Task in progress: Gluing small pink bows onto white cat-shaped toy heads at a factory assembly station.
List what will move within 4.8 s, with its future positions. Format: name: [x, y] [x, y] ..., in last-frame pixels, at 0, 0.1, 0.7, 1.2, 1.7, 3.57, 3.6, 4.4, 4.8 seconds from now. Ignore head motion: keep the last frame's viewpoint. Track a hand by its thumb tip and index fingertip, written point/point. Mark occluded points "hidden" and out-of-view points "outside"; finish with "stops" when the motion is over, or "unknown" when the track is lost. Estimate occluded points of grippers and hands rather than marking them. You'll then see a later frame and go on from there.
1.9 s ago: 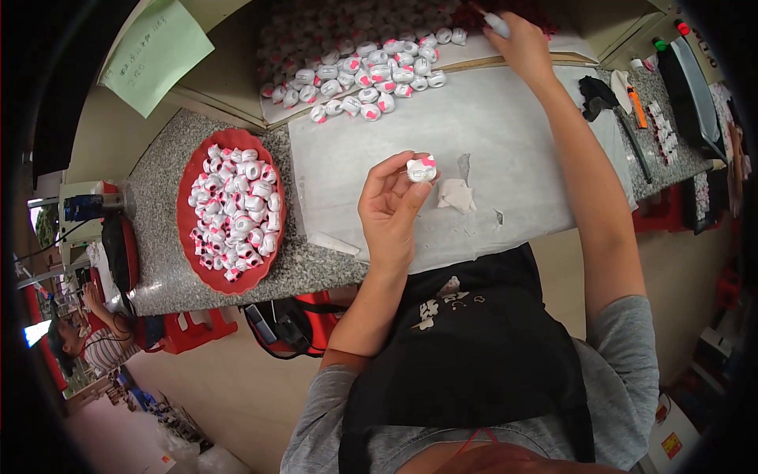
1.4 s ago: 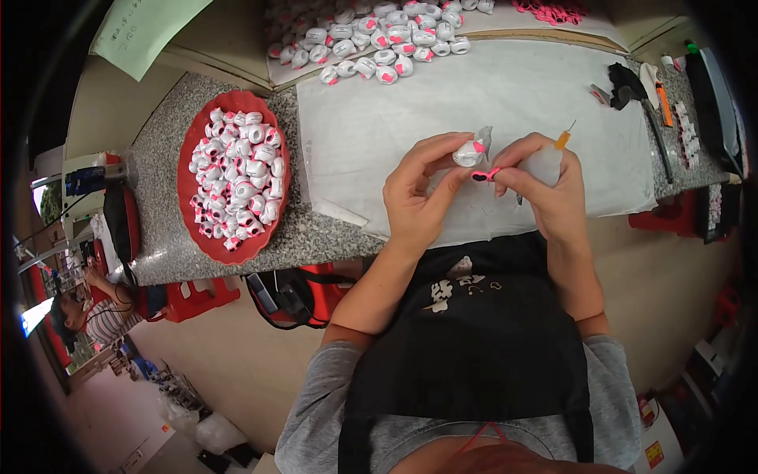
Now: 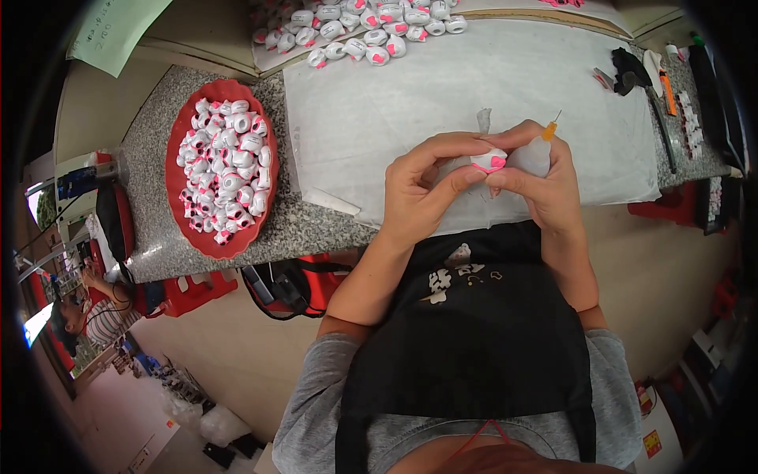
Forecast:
glue bottle with orange needle tip: [534, 155] [535, 156] [534, 153] [527, 150] [528, 153] [558, 200] [558, 200] [561, 208] [560, 211]
white cat toy head: [377, 56] [377, 56] [377, 56] [377, 56] [377, 56] [458, 135] [458, 136] [463, 137] [465, 138]
left hand: [478, 173]/[481, 147] [478, 173]/[481, 148] [479, 169]/[484, 142] [478, 169]/[478, 137] [469, 173]/[467, 147] [465, 155]/[447, 109] [465, 156]/[448, 110] [467, 159]/[455, 112] [470, 159]/[458, 112]
right hand: [491, 178]/[492, 146] [491, 180]/[493, 148] [493, 175]/[491, 143] [494, 166]/[486, 136] [488, 168]/[480, 128] [528, 226]/[578, 186] [526, 225]/[576, 187] [522, 228]/[580, 195] [524, 232]/[577, 198]

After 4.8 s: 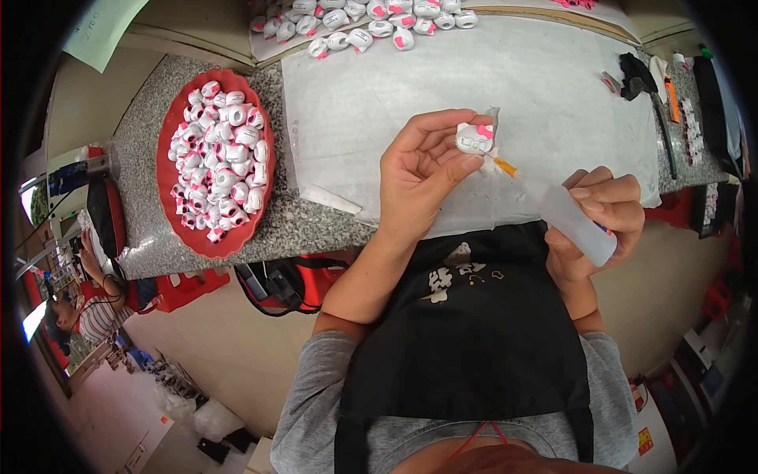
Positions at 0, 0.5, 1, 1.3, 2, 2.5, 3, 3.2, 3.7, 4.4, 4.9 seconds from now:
glue bottle with orange needle tip: [571, 219] [560, 218] [566, 217] [602, 134] [598, 12] [558, 153] [550, 154] [546, 154] [539, 159] stops
white cat toy head: [475, 139] [477, 145] [477, 140] [447, 130] [455, 128] [475, 136] [480, 144] [484, 151] [488, 159] [495, 169] [490, 159]
tiny pink toy sunglasses: hidden hidden hidden hidden hidden [492, 159] [483, 154] [487, 163] [488, 172] [495, 179] [491, 171]
left hand: [479, 160]/[468, 111] [482, 166]/[473, 121] [481, 161]/[469, 117] [457, 156]/[436, 115] [457, 147]/[444, 104] [470, 156]/[465, 117] [478, 164]/[474, 125] [478, 170]/[478, 132] [481, 179]/[481, 144] [488, 182]/[488, 155] [481, 173]/[481, 145]
right hand: [534, 239]/[589, 208] [529, 235]/[579, 208] [531, 227]/[587, 206] [585, 135]/[610, 121] [566, 12]/[568, 6] [511, 164]/[518, 156] [503, 158]/[511, 137] [502, 168]/[510, 122] [499, 176]/[494, 133] [500, 182]/[499, 152] [499, 175]/[493, 145]

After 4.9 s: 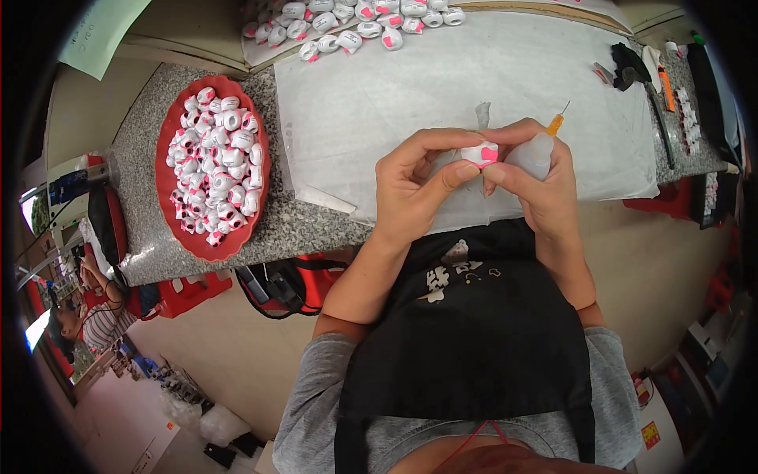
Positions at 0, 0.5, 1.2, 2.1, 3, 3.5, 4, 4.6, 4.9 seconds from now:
glue bottle with orange needle tip: [534, 155] [531, 153] [532, 149] [529, 145] [542, 156] [550, 140] [570, 141] [577, 191] [564, 206]
white cat toy head: [480, 153] [477, 151] [477, 145] [471, 140] [398, 147] hidden hidden hidden hidden
white cat toy head: hidden hidden hidden hidden hidden hidden [401, 40] [460, 120] [462, 124]
tiny pink toy sunglasses: [482, 165] [479, 163] [476, 156] [468, 152] hidden hidden hidden hidden hidden
right hand: [490, 169]/[484, 139] [488, 166]/[484, 136] [489, 159]/[484, 133] [489, 154]/[477, 126] [502, 155]/[494, 121] [533, 153]/[537, 109] [569, 155]/[566, 116] [548, 215]/[599, 179] [525, 228]/[580, 194]

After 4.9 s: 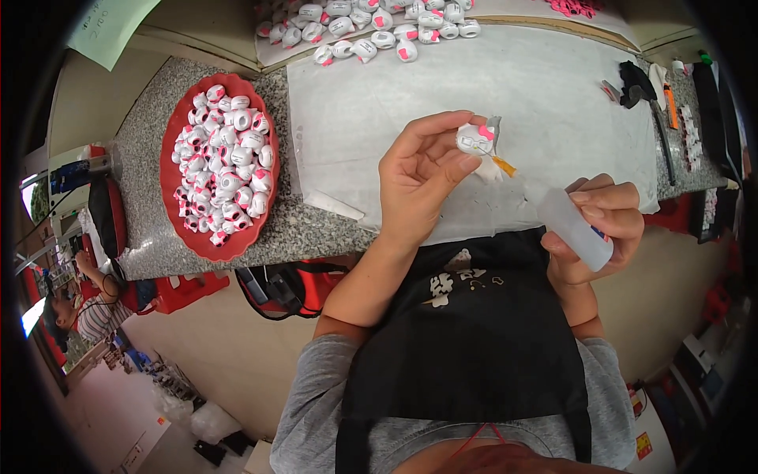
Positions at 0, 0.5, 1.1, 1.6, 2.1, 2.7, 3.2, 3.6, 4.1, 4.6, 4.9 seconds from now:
glue bottle with orange needle tip: [570, 223] [569, 228] [567, 226] [568, 225] [561, 225] [560, 226] [561, 226] [560, 227] [582, 22] [563, 10] [546, 1]
right hand: [532, 243]/[586, 212] [533, 242]/[587, 217] [532, 242]/[586, 219] [526, 238]/[587, 215] [528, 238]/[582, 216] [527, 239]/[582, 214] [531, 237]/[581, 217] [528, 232]/[580, 213] [563, 23]/[564, 10] [547, 13]/[550, 3] [538, 4]/outside

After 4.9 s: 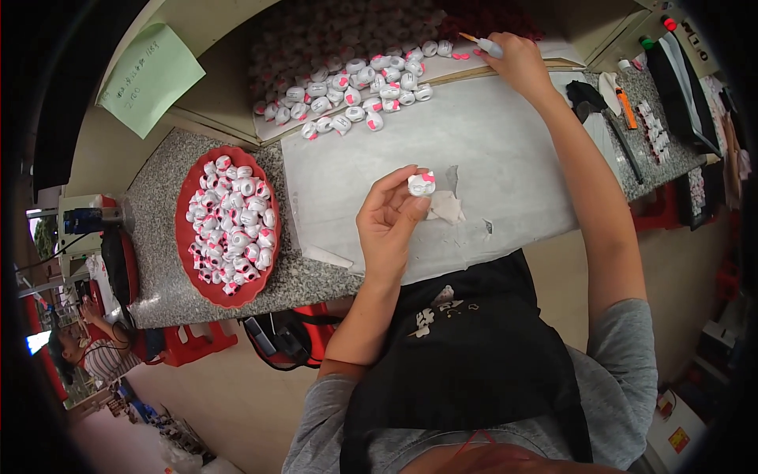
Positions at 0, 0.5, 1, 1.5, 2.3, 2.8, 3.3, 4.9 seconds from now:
glue bottle with orange needle tip: [489, 47] [474, 174] [507, 184] [503, 191] [485, 202] [491, 207] [492, 202] [498, 186]
white cat toy head: [422, 184] [429, 192] [432, 191] [440, 193] [443, 203] [455, 214] [453, 207] hidden
tiny pink toy sunglasses: hidden [436, 169] [469, 175] [453, 206] [444, 214] [456, 223] [453, 217] hidden
left hand: [426, 202]/[411, 169] [432, 209]/[419, 173] [436, 210]/[424, 176] [437, 208]/[431, 180] [439, 219]/[436, 191] [448, 228]/[448, 206] [445, 222]/[445, 195] [295, 185]/[275, 168]
right hand: [483, 53]/[490, 43] [444, 181]/[440, 174] [473, 182]/[473, 174] [469, 205]/[473, 198] [451, 222]/[447, 185] [458, 229]/[453, 202] [461, 221]/[452, 194] [482, 208]/[483, 158]

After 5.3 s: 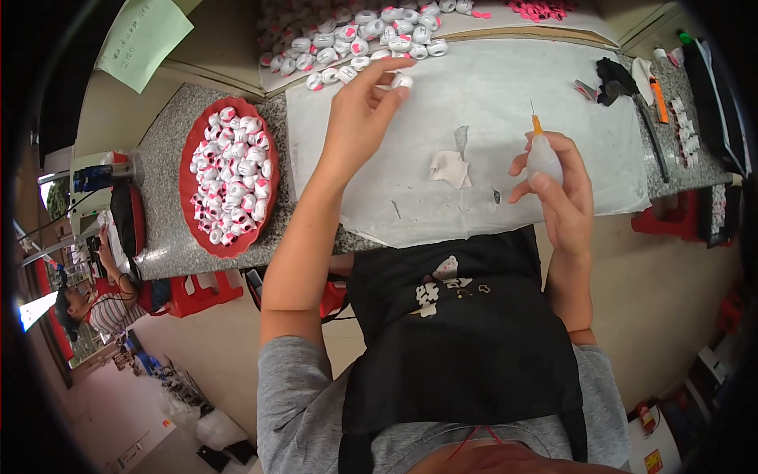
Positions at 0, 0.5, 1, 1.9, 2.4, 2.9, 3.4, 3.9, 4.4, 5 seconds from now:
glue bottle with orange needle tip: [544, 162] [566, 154] [513, 214] [518, 216] [517, 219] [506, 219] [543, 175] [489, 7] [541, 136] [508, 148]
white cat toy head: [402, 83] [426, 138] [428, 146] [432, 149] [436, 149] [439, 156] [422, 145] [421, 136] [431, 144] [445, 152]
tiny pink toy sunglasses: [482, 15] [482, 15] hidden hidden hidden hidden hidden hidden [478, 143] [449, 162]
left hand: [406, 96]/[407, 73] [427, 151]/[421, 125] [432, 164]/[417, 125] [434, 168]/[422, 128] [439, 170]/[427, 129] [445, 176]/[432, 138] [431, 167]/[416, 129] [426, 154]/[411, 120] [435, 161]/[419, 125] [445, 169]/[438, 137]
right hand: [541, 176]/[534, 139] [562, 170]/[576, 140] [477, 233]/[527, 199] [475, 233]/[529, 200] [473, 237]/[527, 200] [468, 237]/[516, 201] [516, 187]/[554, 158] [487, 14]/[496, 7] [496, 142]/[500, 137] [468, 162]/[475, 157]

